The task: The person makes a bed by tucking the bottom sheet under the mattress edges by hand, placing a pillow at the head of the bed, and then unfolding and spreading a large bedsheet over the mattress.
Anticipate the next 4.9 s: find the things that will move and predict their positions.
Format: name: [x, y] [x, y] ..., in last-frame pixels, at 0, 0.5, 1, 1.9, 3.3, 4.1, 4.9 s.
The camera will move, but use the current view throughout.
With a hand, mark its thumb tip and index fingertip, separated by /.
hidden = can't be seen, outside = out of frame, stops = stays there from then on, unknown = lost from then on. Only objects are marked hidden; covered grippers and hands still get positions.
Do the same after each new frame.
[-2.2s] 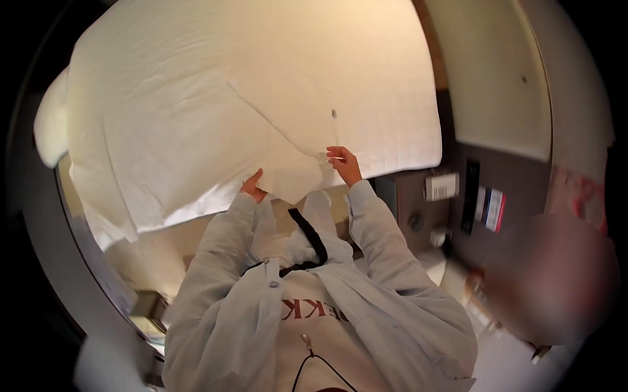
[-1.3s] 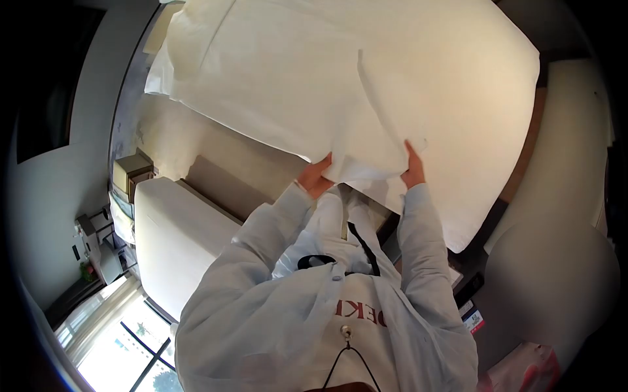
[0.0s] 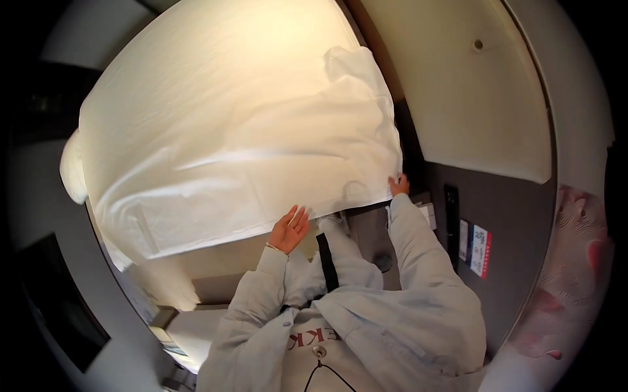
large white bedsheet: [255, 171] [277, 160] [279, 157] [240, 145] [268, 168] [165, 248] [165, 248]
left hand: [293, 214]/[296, 206] [270, 212]/[272, 223] [274, 202]/[280, 209] [277, 205]/[284, 198] [283, 213]/[289, 213] [200, 294]/[202, 290] [135, 307]/[140, 315]
right hand: [388, 177]/[398, 173] [394, 168]/[393, 179] [411, 178]/[414, 182] [337, 48]/[338, 44] [416, 168]/[420, 170] [224, 262]/[223, 256] [113, 267]/[114, 265]

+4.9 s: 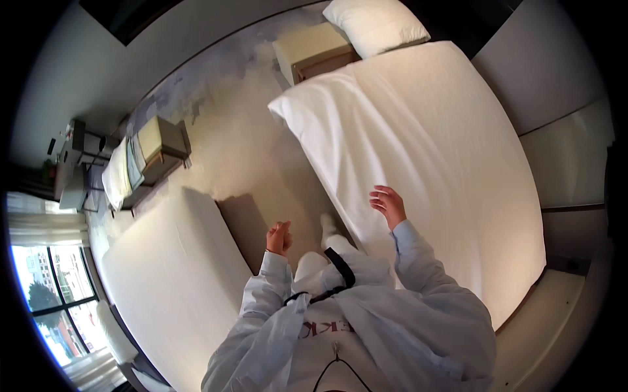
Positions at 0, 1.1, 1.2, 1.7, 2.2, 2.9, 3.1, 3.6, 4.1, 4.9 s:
large white bedsheet: [383, 176] [336, 108] [337, 111] [343, 102] [337, 102] [350, 104] [356, 94] [359, 97] [363, 104] [370, 107]
left hand: [287, 220]/[276, 232] [279, 101]/[282, 115] [280, 106]/[283, 117] [283, 96]/[282, 103] [280, 101]/[276, 103] [293, 91]/[291, 90] [315, 75]/[316, 72] [331, 86]/[345, 76] [299, 109]/[311, 99] [334, 96]/[339, 87]
right hand: [380, 195]/[376, 188] [359, 64]/[370, 61] [362, 66]/[372, 69] [382, 52]/[386, 59] [372, 71]/[375, 66] [381, 78]/[386, 82] [365, 76]/[368, 79] [374, 75]/[378, 78] [386, 90]/[389, 85] [378, 85]/[380, 84]

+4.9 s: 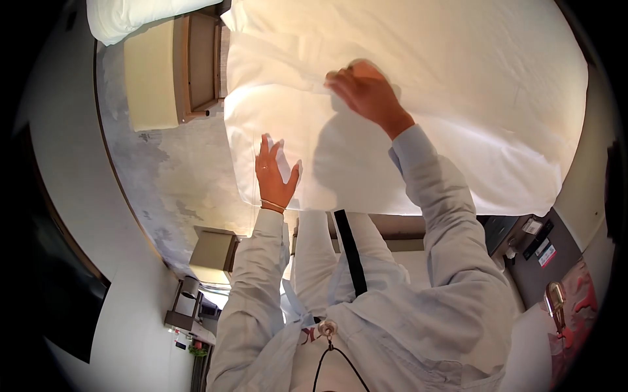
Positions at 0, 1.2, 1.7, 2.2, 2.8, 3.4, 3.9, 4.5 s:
large white bedsheet: [368, 142] [348, 159] [343, 184] [363, 248] [373, 204] [434, 105] stops
left hand: [296, 166]/[281, 145] [198, 197]/[201, 190] [217, 248]/[220, 236] [221, 307]/[221, 301] [264, 282]/[261, 267] [396, 282]/[404, 271] [492, 305]/[493, 294] [525, 214]/[526, 202]
right hand: [333, 87]/[335, 82] [373, 231]/[372, 228] [356, 266]/[361, 260] [375, 293]/[375, 288] [356, 294]/[358, 290] [433, 319]/[432, 319] [464, 329]/[465, 330] [522, 273]/[523, 274]

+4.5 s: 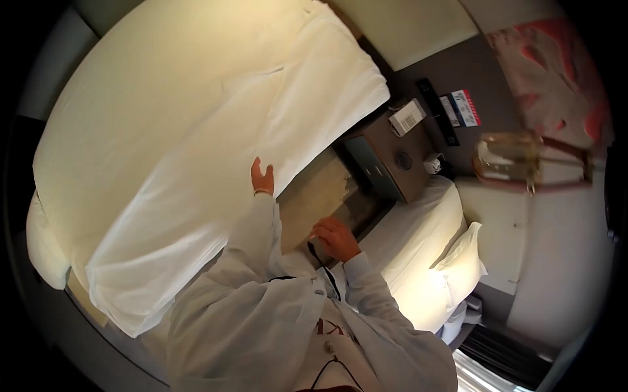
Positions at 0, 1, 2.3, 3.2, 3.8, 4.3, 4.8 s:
large white bedsheet: [235, 167] [273, 144] [310, 120] [299, 117] [306, 113] stops
left hand: [271, 165]/[257, 158] [340, 199]/[337, 191] [347, 144]/[349, 151] [325, 145]/[330, 155] [321, 156]/[332, 161] [318, 140]/[328, 145] [318, 150]/[323, 152]
right hand: [322, 233]/[317, 235] [367, 146]/[366, 147] [415, 132]/[416, 131] [385, 100]/[383, 94] [391, 89]/[391, 94] [384, 82]/[388, 89] [386, 75]/[387, 81]

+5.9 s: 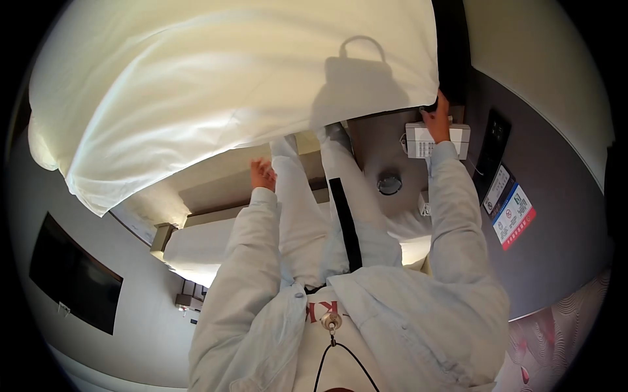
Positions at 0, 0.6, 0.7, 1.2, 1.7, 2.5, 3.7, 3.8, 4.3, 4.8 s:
large white bedsheet: [240, 83] [238, 83] [229, 84] [70, 251] stops
left hand: [249, 159]/[263, 158] [226, 173]/[231, 173] [225, 184]/[229, 185] [175, 208]/[179, 201] [182, 284]/[183, 281] [143, 294]/[146, 296] [93, 279]/[96, 281] [89, 273]/[92, 277] [61, 249]/[62, 252] [50, 236]/[51, 238]
right hand: [426, 102]/[436, 91] [439, 98]/[439, 94] [446, 96]/[444, 91] [293, 151]/[286, 154] [127, 281]/[129, 284] [92, 282]/[94, 283] [64, 259]/[65, 259] [63, 255]/[63, 254] [67, 252]/[67, 251] [67, 249]/[66, 247]

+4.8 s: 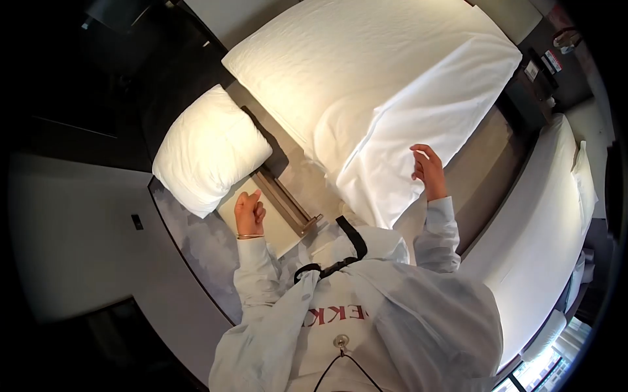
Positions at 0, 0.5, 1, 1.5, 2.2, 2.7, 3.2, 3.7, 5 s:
large white bedsheet: [427, 122] [427, 122] [427, 122] [430, 121] [429, 103] [393, 69] [339, 30] [344, 32] [289, 7]
left hand: [258, 191]/[246, 208] [319, 149]/[309, 150] [347, 145]/[342, 137] [347, 125]/[346, 126] [347, 100]/[346, 109] [288, 14]/[297, 23] [220, 12]/[223, 15] [261, 29]/[258, 40] [207, 13]/[212, 16]
right hand: [415, 154]/[411, 151] [412, 159]/[409, 156] [371, 151]/[370, 150] [337, 131]/[344, 134] [330, 121]/[341, 121] [297, 64]/[304, 55] [262, 55]/[266, 49] [250, 48]/[255, 43] [209, 20]/[211, 20]

